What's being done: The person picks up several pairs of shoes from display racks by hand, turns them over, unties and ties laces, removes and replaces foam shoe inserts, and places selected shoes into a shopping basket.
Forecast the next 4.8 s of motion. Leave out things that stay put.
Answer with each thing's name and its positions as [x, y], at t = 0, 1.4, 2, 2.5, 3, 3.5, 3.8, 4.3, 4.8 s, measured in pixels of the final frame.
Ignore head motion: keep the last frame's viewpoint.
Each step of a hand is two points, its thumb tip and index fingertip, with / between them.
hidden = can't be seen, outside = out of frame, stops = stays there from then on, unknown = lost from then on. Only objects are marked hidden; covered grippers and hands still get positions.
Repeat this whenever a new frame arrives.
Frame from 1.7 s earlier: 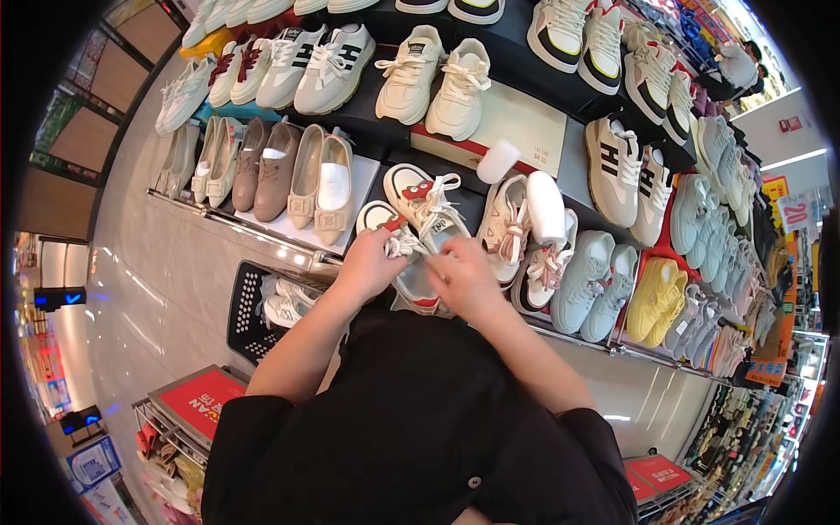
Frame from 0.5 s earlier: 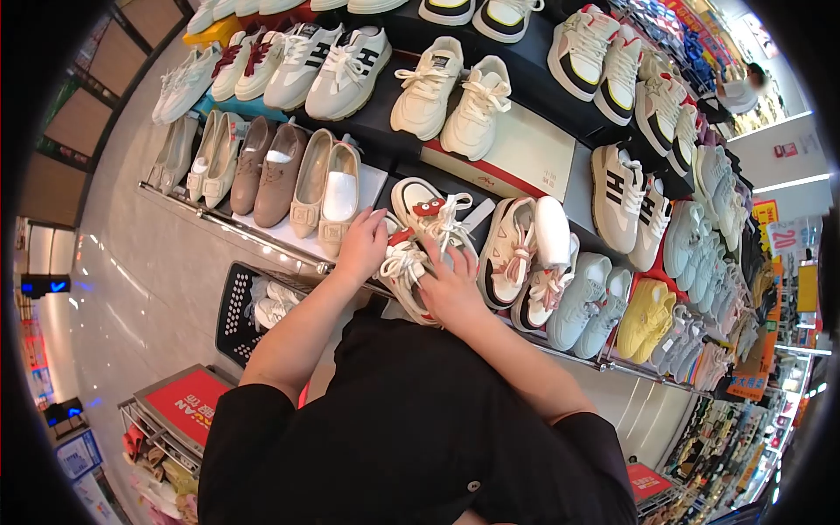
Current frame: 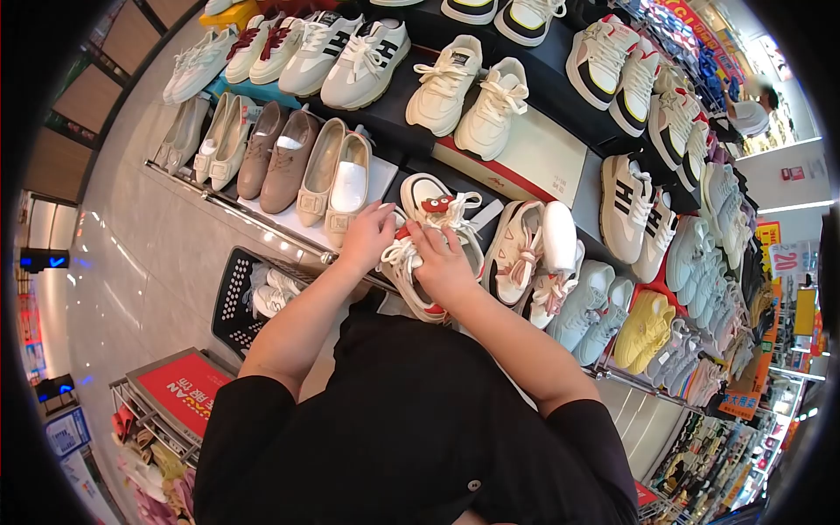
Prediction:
cream sneaker with red trim and price tag: [409, 276] [414, 267] [415, 248] [423, 280] [425, 307] [405, 331] [421, 318] [411, 286] [404, 266]
cream sneaker with red trim: [441, 220] [441, 220] [456, 230] [445, 228] [480, 261] [481, 293] [486, 282] [456, 229] [449, 243]
white foam toe insert: hidden [503, 247] [483, 186] stops
left hand: [391, 218]/[392, 205] [381, 219]/[385, 210] [448, 280]/[465, 268] [424, 248]/[429, 238] [433, 253]/[454, 236] [425, 250]/[443, 238] [429, 247]/[436, 236] [428, 257]/[433, 251] [399, 303]/[384, 262]
right hand: [420, 272]/[423, 261] [530, 292]/[528, 260] [486, 313]/[487, 290] [490, 331]/[490, 312] [494, 332]/[518, 268] [498, 351]/[506, 304] [488, 352]/[487, 288] [437, 313]/[435, 288] [460, 276]/[473, 260]

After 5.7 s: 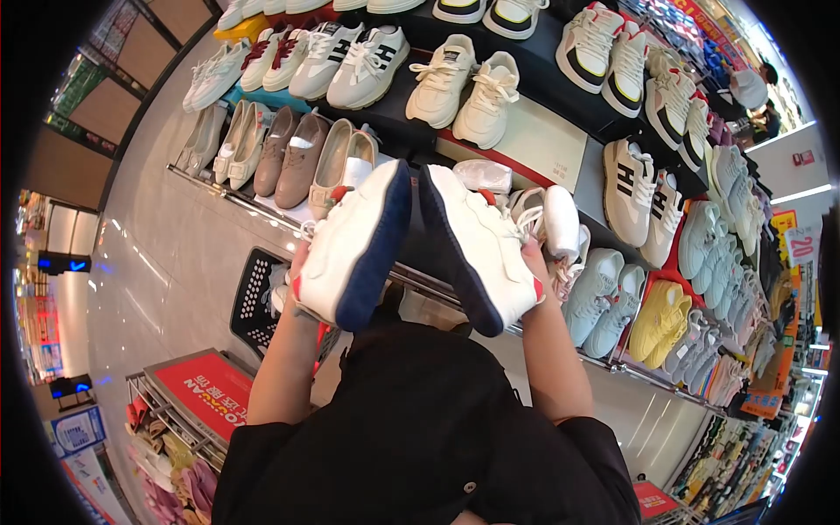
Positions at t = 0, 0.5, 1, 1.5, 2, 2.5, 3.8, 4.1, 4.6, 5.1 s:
cream sneaker with red trim and price tag: [354, 245] [373, 220] [410, 230] [406, 230] [405, 227] [405, 227] [406, 223] stops
cream sneaker with red trim: [482, 249] [520, 236] [487, 239] [450, 241] [453, 240] [454, 236] [454, 221] stops
white foam toe insert: [483, 176] [483, 176] [483, 176] [483, 176] [483, 176] [483, 176] [483, 176] [456, 166] [436, 160] [439, 163]
left hand: [334, 229]/[350, 212] [349, 214]/[369, 195] [369, 229]/[373, 198] [407, 233]/[401, 200] [405, 296]/[390, 268] [414, 294]/[423, 287] [402, 243]/[402, 229] [404, 235]/[407, 226] [406, 231]/[405, 222] [403, 242]/[411, 229]
right hand: [495, 238]/[487, 219] [544, 232]/[519, 205] [503, 237]/[500, 212] [458, 246]/[463, 216] [476, 266]/[495, 230] [476, 284]/[481, 255] [485, 177]/[516, 180] [476, 175]/[500, 180] [463, 177]/[468, 176] [452, 177]/[466, 163]

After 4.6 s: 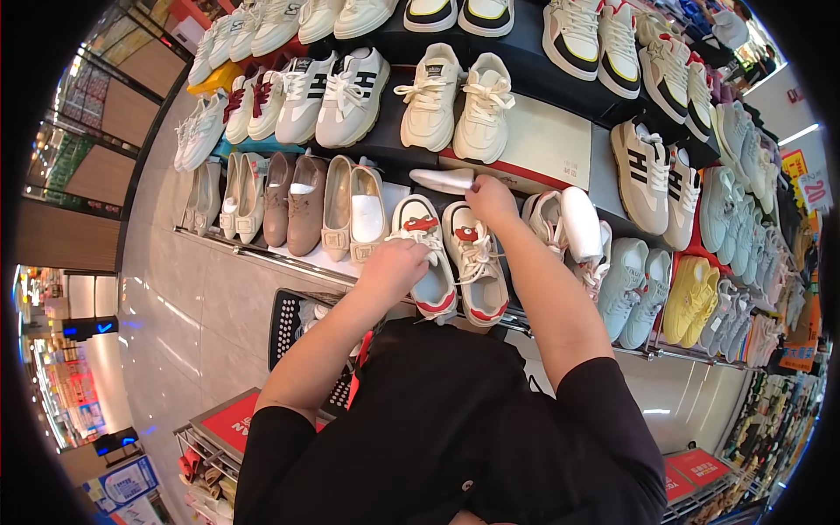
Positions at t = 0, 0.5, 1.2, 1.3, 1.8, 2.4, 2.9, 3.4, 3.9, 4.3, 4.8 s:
white foam toe insert: [442, 180] [457, 184] [459, 289] [445, 284] [425, 283] hidden hidden hidden hidden hidden hidden
narrow white foam stick: [508, 212] [508, 212] [508, 212] [508, 212] [508, 212] [508, 212] [508, 187] [456, 283] [429, 275] [430, 281] hidden
left hand: [425, 265]/[423, 255] [425, 277]/[430, 263] [428, 259]/[432, 248] [431, 263]/[434, 252] [424, 263]/[427, 252] [424, 277]/[435, 246] [418, 271]/[426, 234] [420, 268]/[424, 254] stops
right hand: [472, 192]/[478, 189] [462, 195]/[473, 177] [474, 315]/[459, 288] [456, 308]/[438, 283] [430, 299]/[446, 281] [489, 239]/[492, 239] [495, 206]/[503, 196] [467, 291]/[475, 260] [441, 301]/[437, 293] [431, 302]/[440, 277] [428, 303]/[435, 285]

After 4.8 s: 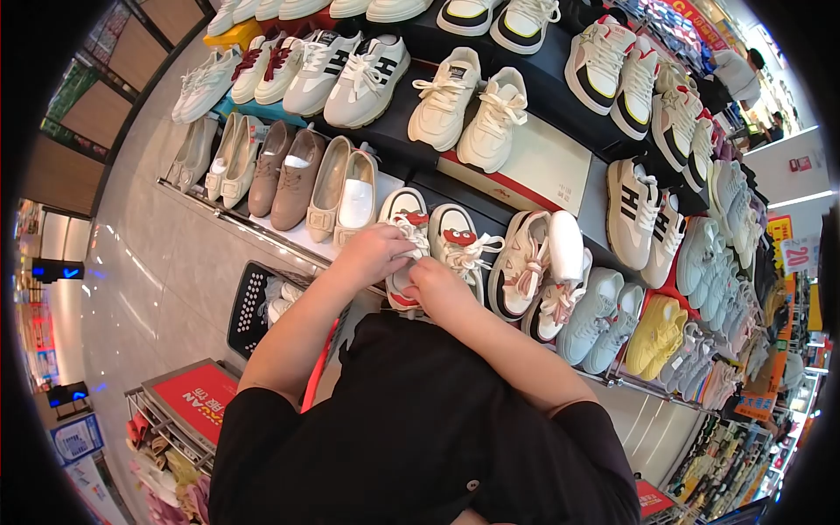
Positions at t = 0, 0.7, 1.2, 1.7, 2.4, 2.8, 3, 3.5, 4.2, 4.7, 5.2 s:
cream sneaker with red trim and price tag: [406, 245] [440, 242] stops
white foam toe insert: [566, 244] [566, 244] [567, 245] [580, 247] [476, 306] hidden hidden hidden hidden hidden hidden
narrow white foam stick: hidden hidden hidden hidden [569, 248] [569, 248] [569, 248] [563, 241] [482, 303] [463, 295] hidden
left hand: [405, 261]/[413, 248] [409, 283]/[414, 239] [404, 270]/[414, 243] [467, 301]/[472, 285] [466, 279]/[461, 270] [464, 279]/[462, 268] [460, 285]/[472, 264] [448, 269]/[472, 238] [450, 268]/[475, 237] [448, 270]/[474, 243] [451, 272]/[478, 245]
right hand: [405, 299]/[416, 282] [488, 274]/[505, 249] [559, 285]/[570, 263] [564, 288]/[578, 262] [475, 319]/[494, 301] [467, 284]/[486, 272] [472, 282]/[486, 277] [561, 263]/[576, 247] [489, 318]/[496, 297] [470, 320]/[471, 298] [457, 297]/[477, 278]

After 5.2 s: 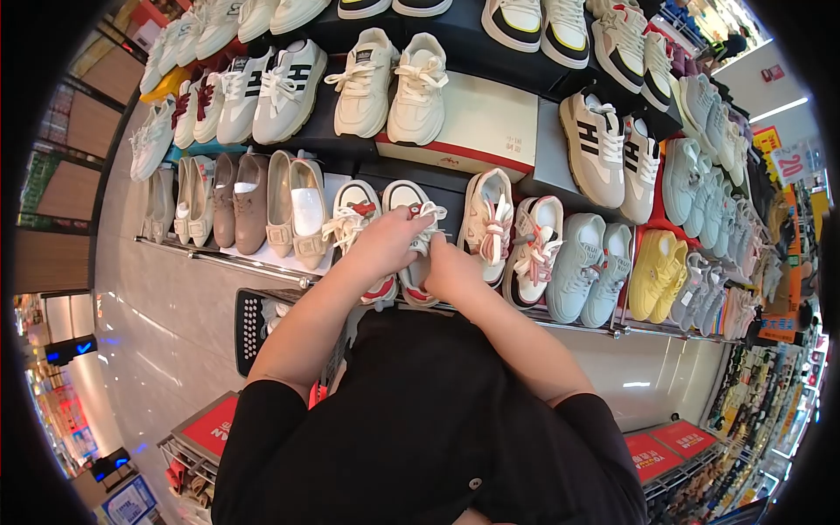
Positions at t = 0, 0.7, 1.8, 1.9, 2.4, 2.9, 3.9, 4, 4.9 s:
cream sneaker with red trim and price tag: [356, 226] [334, 224] [321, 311] [312, 330] [205, 444] [210, 433] [205, 439] stops
cream sneaker with red trim: [415, 240] [382, 226] [346, 284] [325, 300] [196, 426] [210, 407] stops
black shopping basket with red handle: [273, 335] [273, 335] [273, 363] [272, 363] [273, 359] [271, 363] [261, 361] [260, 359] [242, 353]
left hand: [408, 255]/[430, 220] [384, 309]/[388, 278] [328, 418]/[306, 413] [319, 421]/[296, 419] [323, 404]/[318, 405] [322, 407]/[319, 403] [314, 397]/[310, 396] [313, 397]/[311, 395] [277, 378]/[273, 368]
right hand: [424, 278]/[439, 254] [417, 307]/[412, 277] [404, 309]/[402, 284] [401, 306]/[398, 276] [261, 396]/[256, 376] [263, 392]/[261, 381] [307, 390]/[293, 373] [305, 392]/[290, 375] [271, 387]/[267, 368]

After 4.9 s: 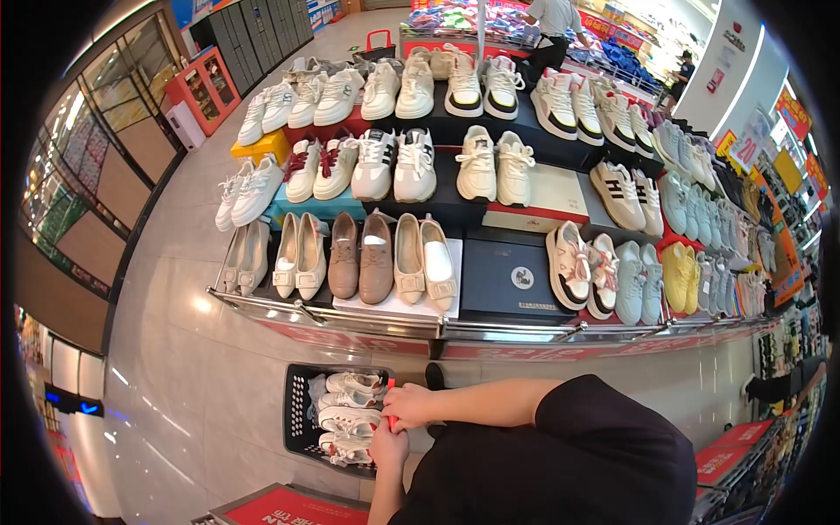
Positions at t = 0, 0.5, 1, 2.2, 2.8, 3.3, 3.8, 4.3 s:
black shopping basket with red handle: [337, 417] [312, 397] [296, 387] [277, 382] [271, 360] stops
white sneaker with black heel and sole: [381, 91] [381, 91] [381, 91] [372, 80] [369, 133] [379, 228] [377, 232] [374, 260]
white sneaker with black sole and price tag: [416, 87] [416, 87] [416, 87] [415, 73] [420, 150] [434, 227] [426, 230] [418, 244]
left hand: [401, 426]/[391, 419] [346, 426]/[339, 423] [325, 400]/[319, 408] [314, 416]/[302, 404] [304, 180]/[362, 171] [355, 237]/[380, 227] [353, 257]/[385, 240] [357, 258]/[347, 235]
right hand: [396, 434]/[388, 418] [333, 328]/[322, 317] [408, 121]/[396, 98] [400, 99]/[388, 81] [416, 191]/[404, 169] [443, 249]/[459, 230] [441, 244]/[446, 225] [421, 252]/[447, 230]

